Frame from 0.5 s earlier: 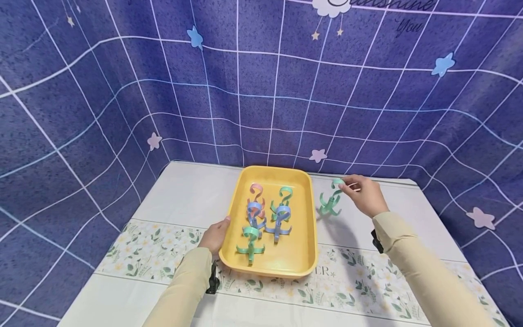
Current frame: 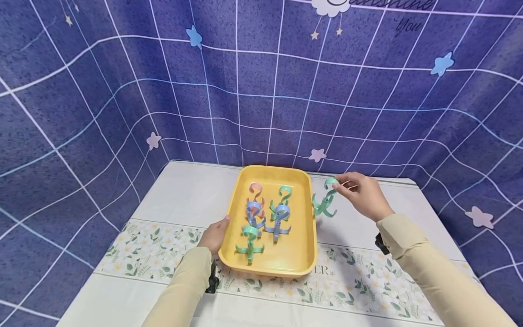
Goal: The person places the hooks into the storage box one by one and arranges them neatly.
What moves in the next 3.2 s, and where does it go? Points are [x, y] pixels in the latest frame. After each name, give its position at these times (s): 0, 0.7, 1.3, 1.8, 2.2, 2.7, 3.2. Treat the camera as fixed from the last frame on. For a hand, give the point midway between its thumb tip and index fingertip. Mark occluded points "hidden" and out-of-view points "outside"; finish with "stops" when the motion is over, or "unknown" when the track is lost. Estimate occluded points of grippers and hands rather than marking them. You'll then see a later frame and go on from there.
green plastic hook: [324, 201] [310, 216] [296, 235] [285, 245] [278, 249] stops
right hand: [329, 182] [312, 200] [295, 218] [284, 230] [277, 235] stops

